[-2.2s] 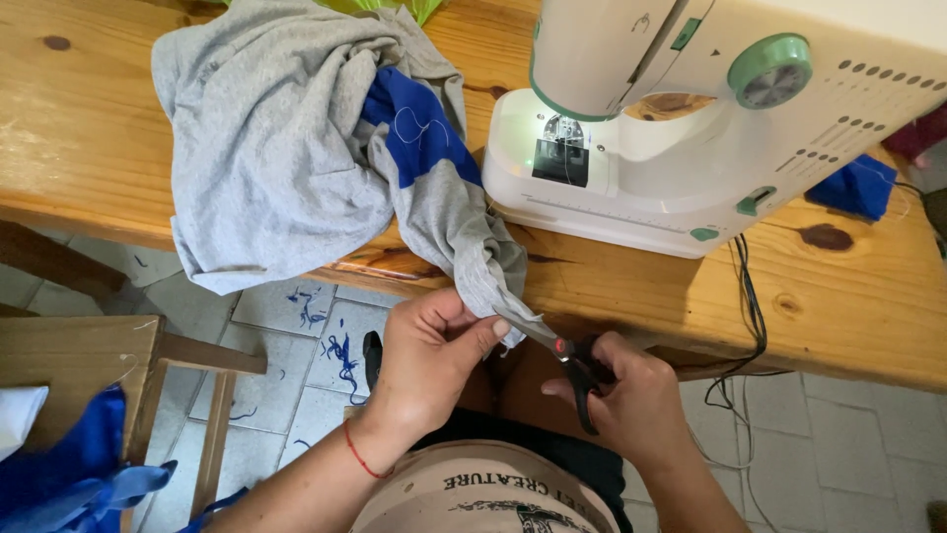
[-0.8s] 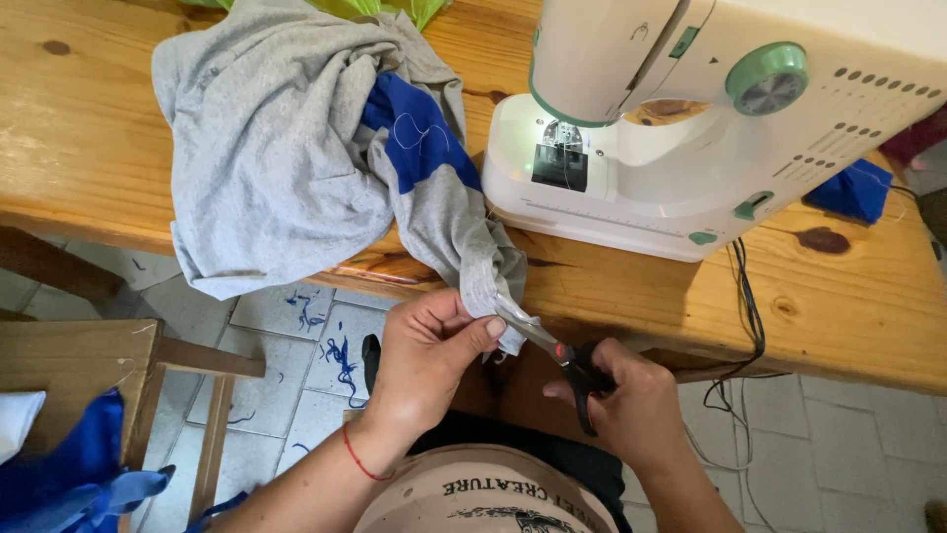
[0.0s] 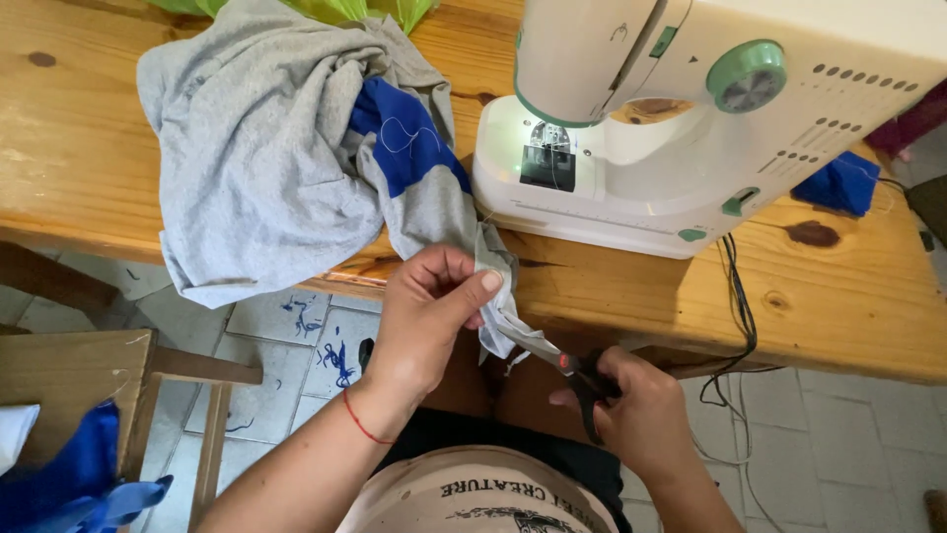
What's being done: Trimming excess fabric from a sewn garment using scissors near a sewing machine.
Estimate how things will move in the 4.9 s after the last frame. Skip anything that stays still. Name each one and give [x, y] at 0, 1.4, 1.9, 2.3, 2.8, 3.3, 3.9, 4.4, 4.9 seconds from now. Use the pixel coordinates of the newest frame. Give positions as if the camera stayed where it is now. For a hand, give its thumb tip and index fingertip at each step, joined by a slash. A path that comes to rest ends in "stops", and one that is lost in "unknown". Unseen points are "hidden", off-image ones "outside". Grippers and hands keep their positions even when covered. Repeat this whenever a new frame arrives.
black-handled scissors with red pivot: [567, 366] [572, 360] [575, 361] [573, 361] [578, 362] [555, 386] [535, 394] [545, 385] [560, 375]
left hand: [496, 278]/[474, 287] [521, 320]/[519, 316] [525, 320]/[519, 322] [528, 321]/[522, 325] [518, 311]/[517, 311] [546, 281]/[515, 251] [463, 259]/[472, 266] [470, 226]/[474, 235] [459, 142]/[441, 178]
right hand: [553, 399]/[608, 390] [550, 403]/[602, 382] [552, 402]/[605, 390] [549, 405]/[605, 391] [553, 400]/[608, 393] [549, 418]/[594, 402] [533, 427]/[576, 408] [538, 412]/[583, 402] [546, 406]/[590, 394]

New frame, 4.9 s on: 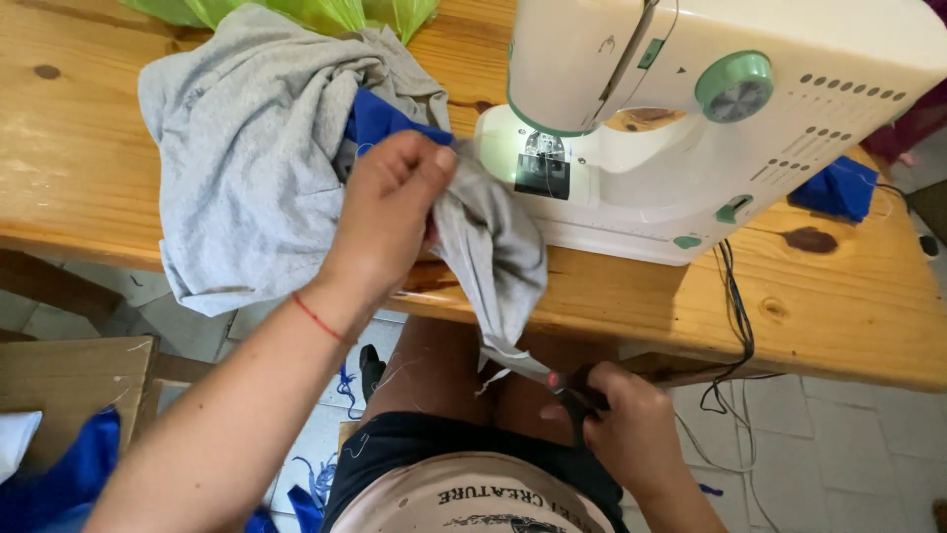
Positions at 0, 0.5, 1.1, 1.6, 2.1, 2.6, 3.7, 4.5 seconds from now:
left hand: [454, 152]/[436, 187] [407, 287]/[395, 269] [504, 346]/[507, 342] [506, 342]/[511, 343] [509, 344]/[515, 340] [511, 347]/[518, 342] [511, 339]/[513, 331] [498, 304]/[496, 319]

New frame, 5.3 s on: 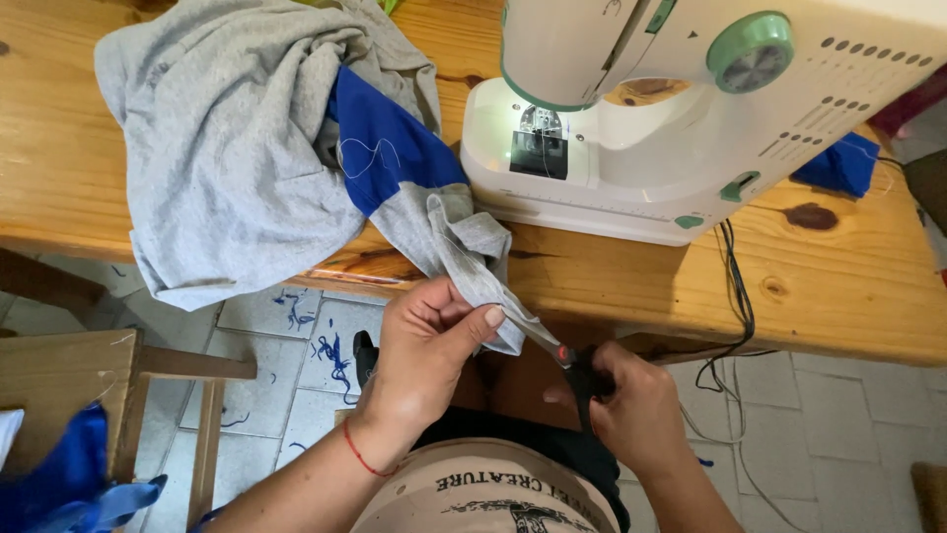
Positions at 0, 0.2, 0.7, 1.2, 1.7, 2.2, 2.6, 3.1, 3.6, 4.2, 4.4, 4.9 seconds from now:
gray garment with blue panel: [287, 154] [287, 153] [287, 154] [285, 154] [288, 150] [290, 161] [293, 169] [299, 176] [298, 180] [304, 177] stops
black-handled scissors with red pivot: [565, 357] [563, 352] [564, 351] [563, 357] [563, 359] [586, 396] [575, 386] [576, 389] [568, 397] [564, 390] stops
left hand: [502, 312]/[502, 310] [506, 313]/[508, 309] [506, 316]/[505, 308] [466, 260]/[449, 241] [469, 204]/[447, 209] [467, 117]/[398, 210] [409, 154]/[389, 193] [458, 350]/[473, 353] [497, 368]/[495, 343] [510, 363]/[501, 358] [513, 363]/[509, 355] [522, 364]/[519, 363]
right hand: [547, 395]/[601, 385] [544, 394]/[598, 377] [544, 390]/[598, 377] [548, 395]/[598, 382] [558, 395]/[600, 381] [563, 421]/[615, 407] [605, 408]/[609, 392] [560, 423]/[607, 410] [549, 430]/[602, 418] [547, 430]/[597, 410] [546, 428]/[584, 407] [545, 424]/[596, 410]

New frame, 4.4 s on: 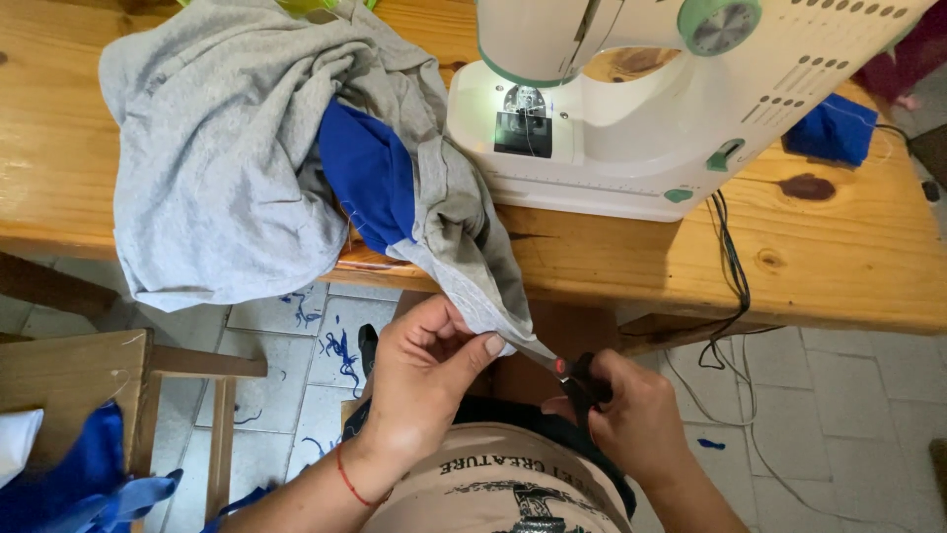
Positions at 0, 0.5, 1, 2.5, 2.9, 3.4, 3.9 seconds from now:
black-handled scissors with red pivot: [562, 370] [562, 365] [564, 361] [565, 354] stops
left hand: [505, 339]/[499, 331] [514, 340]/[510, 338] [518, 340]/[503, 341] [501, 313]/[493, 308] [503, 311]/[491, 308] [505, 314]/[491, 316] [488, 297]/[481, 297]
right hand: [545, 406]/[583, 385] [544, 403]/[594, 388] [550, 401]/[588, 379] [548, 391]/[601, 378] [547, 395]/[594, 370] [582, 386]/[599, 371] [599, 387]/[599, 371]

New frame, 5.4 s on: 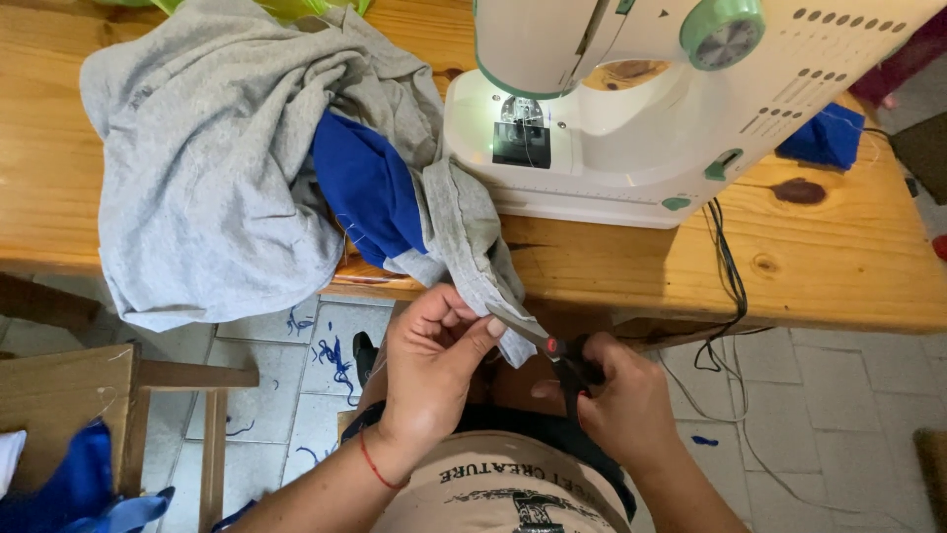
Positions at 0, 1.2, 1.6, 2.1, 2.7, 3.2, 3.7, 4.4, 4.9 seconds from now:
gray garment with blue panel: [278, 175] [277, 175] [277, 175] [278, 175] [284, 173] [289, 188] [292, 182] [262, 228] [264, 192]
black-handled scissors with red pivot: [555, 349] [549, 348] [549, 347] [544, 347] [639, 351] [580, 358] [580, 363] [669, 320] [828, 237]
left hand: [502, 321]/[489, 321] [495, 308]/[484, 296] [496, 311]/[486, 303] [497, 316]/[487, 309] [419, 306]/[438, 296] [411, 358]/[431, 364] [422, 326]/[439, 352] [366, 478]/[385, 486] [404, 304]/[369, 285]
right hand: [536, 392]/[590, 373] [528, 393]/[575, 373] [527, 394]/[582, 375] [522, 395]/[578, 383] [588, 400]/[607, 382] [571, 420]/[570, 393] [590, 413]/[581, 402] [641, 364]/[650, 342] [817, 281]/[838, 296]

